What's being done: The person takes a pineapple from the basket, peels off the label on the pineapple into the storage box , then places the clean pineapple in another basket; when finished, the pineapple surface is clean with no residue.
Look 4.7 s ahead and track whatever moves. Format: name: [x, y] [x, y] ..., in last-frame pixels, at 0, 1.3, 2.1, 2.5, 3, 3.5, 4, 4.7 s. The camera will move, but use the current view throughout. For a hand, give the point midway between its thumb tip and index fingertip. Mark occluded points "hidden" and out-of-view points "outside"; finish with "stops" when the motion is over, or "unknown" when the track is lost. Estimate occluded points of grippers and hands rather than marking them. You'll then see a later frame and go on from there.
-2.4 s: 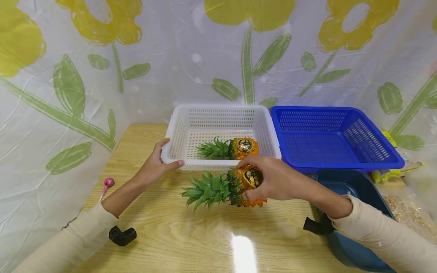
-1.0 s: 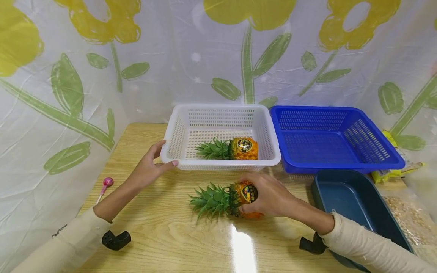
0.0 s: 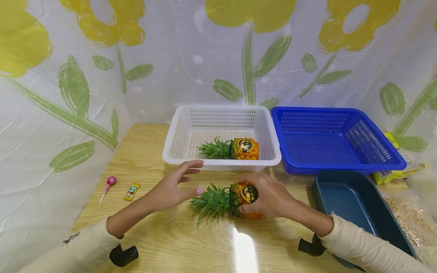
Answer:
round black and gold label: [249, 193] [249, 193] [249, 193] [249, 194] [248, 194] [248, 191] [251, 185] [274, 183]
left hand: [198, 173] [218, 197] stops
right hand: [233, 194] [233, 193] [240, 187] [244, 190] [246, 188] [246, 188] [250, 186] [265, 175]

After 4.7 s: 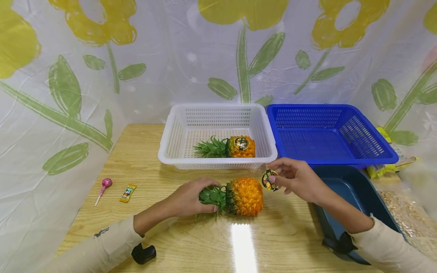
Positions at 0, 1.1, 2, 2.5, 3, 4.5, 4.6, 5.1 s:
round black and gold label: [270, 180] [318, 187] [323, 189] stops
right hand: [262, 173] [309, 178] [314, 182] [316, 179] [322, 177] [277, 180] [273, 180] [252, 179]

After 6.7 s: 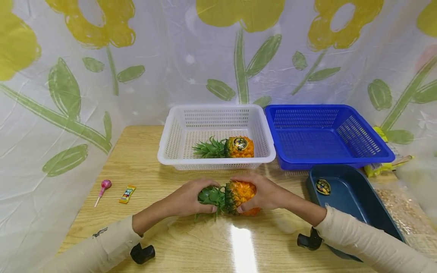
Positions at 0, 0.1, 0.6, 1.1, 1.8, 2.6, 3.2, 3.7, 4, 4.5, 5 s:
small orange pineapple with green crown: [232, 197] [232, 197] [236, 198] [249, 198] [278, 185] [300, 161] [307, 134] [307, 124] [310, 121] [314, 123] [315, 131]
left hand: [214, 196] [214, 196] [215, 194] [208, 187] [194, 162] [196, 158] [197, 164] stops
right hand: [229, 193] [229, 193] [233, 193] [246, 192] [275, 180] [296, 156] [303, 132] [304, 122] [308, 119] [313, 120] [312, 127]

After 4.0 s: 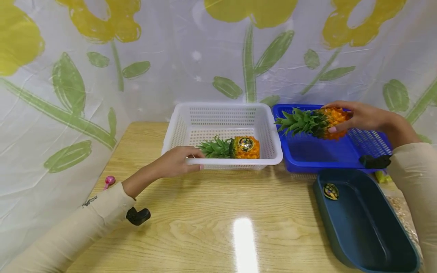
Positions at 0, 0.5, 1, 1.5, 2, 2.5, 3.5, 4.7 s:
small orange pineapple with green crown: [322, 123] [325, 125] [326, 133] [321, 132] stops
left hand: [200, 165] [200, 165] [200, 165] [200, 165] [200, 165] [200, 165] [200, 165] [185, 149]
right hand: [319, 120] [324, 121] [322, 129] [317, 128] [319, 127] [319, 123] [315, 115] [277, 126]

